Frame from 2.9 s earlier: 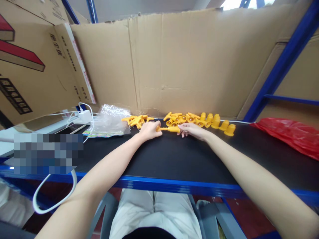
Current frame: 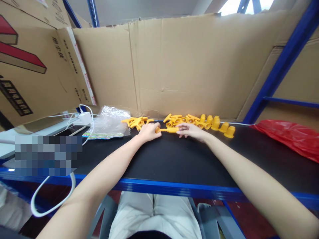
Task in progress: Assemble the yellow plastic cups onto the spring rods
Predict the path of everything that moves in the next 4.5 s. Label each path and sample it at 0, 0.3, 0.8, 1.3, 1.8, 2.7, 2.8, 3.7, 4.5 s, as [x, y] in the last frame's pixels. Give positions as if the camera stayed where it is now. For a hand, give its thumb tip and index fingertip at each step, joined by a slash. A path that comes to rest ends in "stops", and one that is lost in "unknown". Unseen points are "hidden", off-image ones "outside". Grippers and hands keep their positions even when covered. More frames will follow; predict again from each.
yellow rod with cup attached: [169, 130] [169, 129] [177, 105] [177, 112] [176, 117] hidden hidden hidden hidden
yellow spring rod: hidden hidden hidden hidden hidden [144, 120] [144, 120] [148, 120] [150, 122]
left hand: [159, 133]/[160, 128] [159, 132]/[160, 127] [157, 127]/[157, 119] [157, 128]/[158, 121] [158, 128]/[158, 122] [146, 129]/[149, 129] [146, 129]/[149, 128] [149, 131]/[155, 130] [151, 131]/[156, 131]
right hand: [177, 133]/[176, 128] [177, 131]/[176, 127] [180, 110]/[182, 104] [181, 116]/[184, 113] [179, 119]/[184, 119] [177, 124]/[178, 116] stops

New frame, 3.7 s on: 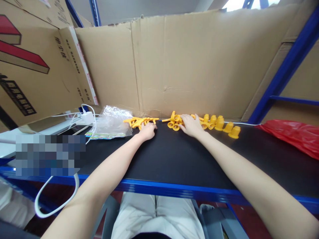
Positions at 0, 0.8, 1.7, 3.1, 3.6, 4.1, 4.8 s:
yellow spring rod: [151, 120] [153, 122] [158, 129] [158, 129] [159, 130] stops
yellow plastic cup: [234, 132] [234, 132] [234, 132] hidden [227, 132] [211, 135] [179, 134]
right hand: [180, 124]/[180, 117] [181, 124]/[180, 117] [182, 125]/[180, 116] [228, 128]/[230, 128] [222, 126]/[225, 129] [198, 129]/[206, 128] [179, 139]/[182, 137]

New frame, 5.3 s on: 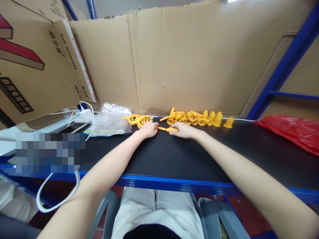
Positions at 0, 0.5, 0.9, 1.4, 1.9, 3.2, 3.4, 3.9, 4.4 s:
right hand: [170, 134]/[170, 132] [174, 132]/[171, 125] [176, 130]/[176, 125] [175, 124]/[176, 126] [175, 120]/[179, 131] [177, 130]/[177, 128] [177, 125]/[180, 130] [175, 126]/[177, 129] [174, 128]/[176, 126]

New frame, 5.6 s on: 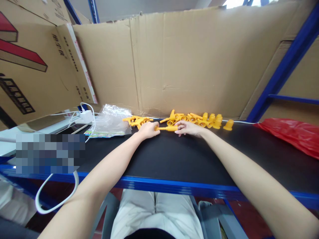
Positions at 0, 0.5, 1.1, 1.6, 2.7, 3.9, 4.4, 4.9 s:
yellow spring rod: [161, 129] [161, 129] [162, 129] [163, 128] [184, 112] [184, 112] [184, 112] hidden
yellow plastic cup: [217, 124] [217, 124] [217, 124] [217, 124] [217, 124] [217, 124] [216, 121] [205, 124]
left hand: [158, 131]/[158, 128] [158, 131]/[158, 128] [158, 131]/[158, 127] [159, 130]/[159, 126] [161, 129]/[161, 127] [160, 130]/[161, 130] [160, 130]/[161, 130] [150, 121]/[151, 121]
right hand: [175, 133]/[175, 127] [175, 130]/[177, 132] [174, 127]/[178, 132] [175, 126]/[178, 132] [187, 118]/[187, 112] [186, 121]/[190, 108] [216, 119]/[219, 112] [209, 120]/[211, 119]

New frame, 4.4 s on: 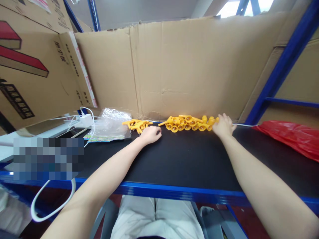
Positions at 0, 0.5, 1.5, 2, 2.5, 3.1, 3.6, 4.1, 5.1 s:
yellow spring rod: hidden [146, 125] [146, 126] [161, 132] [161, 130] [169, 134] [164, 135] [164, 133] [162, 132]
yellow plastic cup: [215, 124] [204, 127] [177, 135] [184, 133] [178, 132] [177, 133] [176, 134] [176, 132] [173, 133]
left hand: [160, 134]/[160, 134] [150, 125]/[150, 125] [142, 127]/[145, 126] [154, 132]/[159, 133] [156, 131]/[160, 131] [168, 135]/[169, 135] [162, 136]/[161, 133] [161, 134]/[161, 132] [159, 135]/[160, 129]
right hand: [215, 122]/[218, 115] [209, 123]/[210, 122] [174, 141]/[176, 137] [186, 138]/[184, 133] [180, 137]/[178, 134] [182, 136]/[179, 135] [180, 138]/[178, 136] [177, 136]/[175, 133] [177, 132]/[175, 132]

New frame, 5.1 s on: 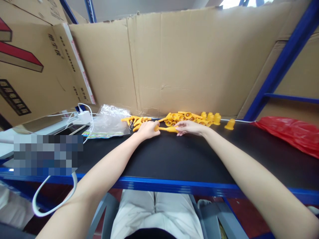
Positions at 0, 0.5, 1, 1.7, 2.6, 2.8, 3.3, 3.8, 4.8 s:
yellow spring rod: [161, 129] [161, 128] [160, 127] [160, 128] [160, 128] [160, 128] [161, 121] [194, 105] [194, 114]
yellow plastic cup: [172, 129] [171, 128] [170, 127] [171, 129] [169, 128] [169, 129] [173, 120] [204, 108] [202, 120]
left hand: [158, 131]/[159, 126] [157, 131]/[158, 126] [156, 131]/[156, 126] [156, 130]/[156, 126] [156, 131]/[157, 126] [156, 131]/[157, 126] [161, 125]/[158, 116] [158, 126]/[158, 118] [158, 128]/[159, 123]
right hand: [176, 128]/[174, 129] [176, 132]/[175, 126] [172, 123]/[176, 132] [173, 126]/[177, 133] [173, 129]/[175, 128] [172, 128]/[175, 130] [176, 119]/[178, 120] [198, 110]/[205, 106] [219, 115]/[227, 107]

